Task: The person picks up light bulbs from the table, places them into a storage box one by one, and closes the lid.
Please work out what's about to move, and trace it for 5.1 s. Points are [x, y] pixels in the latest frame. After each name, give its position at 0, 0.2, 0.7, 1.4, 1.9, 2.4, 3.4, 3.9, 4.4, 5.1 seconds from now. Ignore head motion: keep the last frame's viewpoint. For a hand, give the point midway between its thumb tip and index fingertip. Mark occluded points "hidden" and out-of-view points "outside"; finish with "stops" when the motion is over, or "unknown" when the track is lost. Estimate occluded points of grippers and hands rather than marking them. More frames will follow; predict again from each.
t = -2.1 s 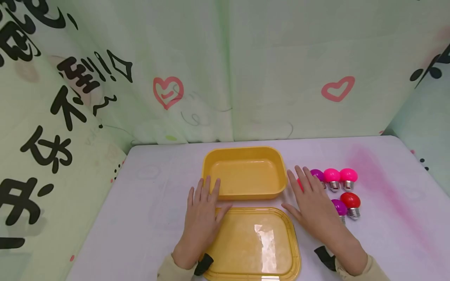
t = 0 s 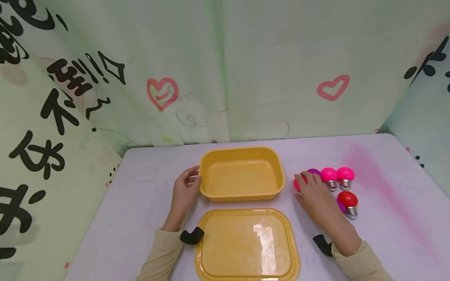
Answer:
coral-pink light bulb: [299, 184] [299, 184] [298, 184] [297, 181] [292, 174] [287, 169] [261, 162] [259, 163] [258, 165] [266, 164]
right hand: [300, 186] [300, 187] [302, 188] [301, 183] [296, 176] [291, 171] [267, 163] [263, 163] [262, 165] [271, 163]

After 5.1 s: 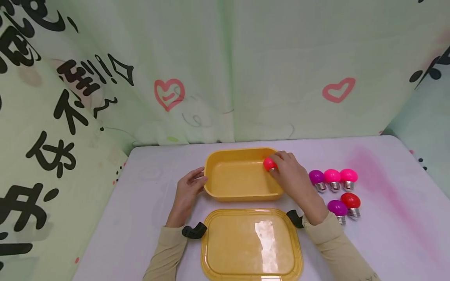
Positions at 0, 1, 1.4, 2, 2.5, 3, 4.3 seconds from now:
purple light bulb: [317, 179] [317, 179] [314, 175] [312, 174] [302, 170] [286, 165] [264, 175]
right hand: [275, 164] [311, 170] [313, 175] [313, 174] [303, 170] [288, 167] [268, 175]

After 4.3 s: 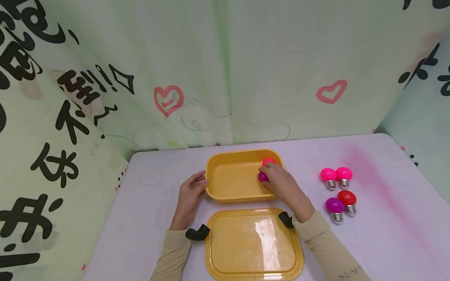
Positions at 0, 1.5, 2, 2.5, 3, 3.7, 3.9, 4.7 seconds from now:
purple light bulb: [335, 208] [335, 208] [335, 208] [335, 208] [335, 208] [333, 207] [332, 207] [309, 193]
right hand: [267, 177] [283, 181] [298, 187] [317, 191] [326, 199] [329, 206] [329, 205] [307, 192]

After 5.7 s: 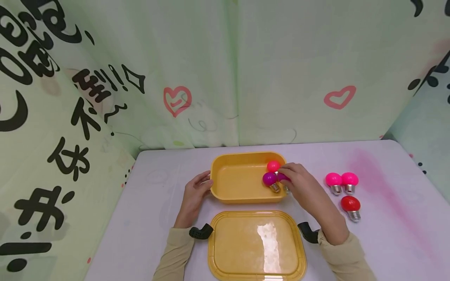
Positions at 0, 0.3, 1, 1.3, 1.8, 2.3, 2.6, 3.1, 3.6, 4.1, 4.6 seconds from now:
purple light bulb: [283, 180] [277, 179] [260, 180] [257, 180] stops
right hand: [284, 178] [279, 177] [263, 180] [259, 181] [258, 183] [258, 182] [268, 182] [288, 184] [310, 186] [328, 191] [341, 198]

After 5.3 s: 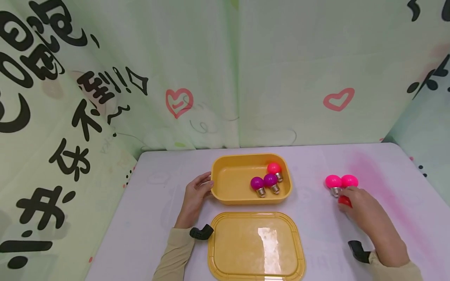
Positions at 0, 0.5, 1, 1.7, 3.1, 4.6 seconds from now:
red light bulb: [345, 202] [328, 193] [309, 186] [287, 180] [247, 182] [240, 184]
right hand: [341, 202] [324, 193] [305, 186] [285, 180] [248, 182] [243, 182]

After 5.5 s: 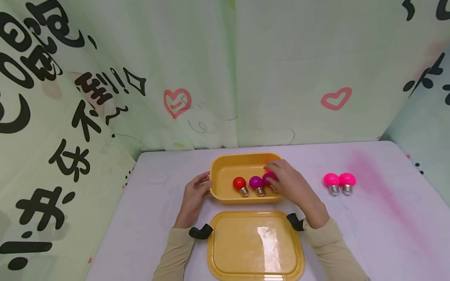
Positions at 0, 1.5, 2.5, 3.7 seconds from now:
hot-pink light bulb: [331, 182] [331, 182] [328, 180] [300, 166]
right hand: [271, 174] [323, 174] [327, 179] [300, 165]

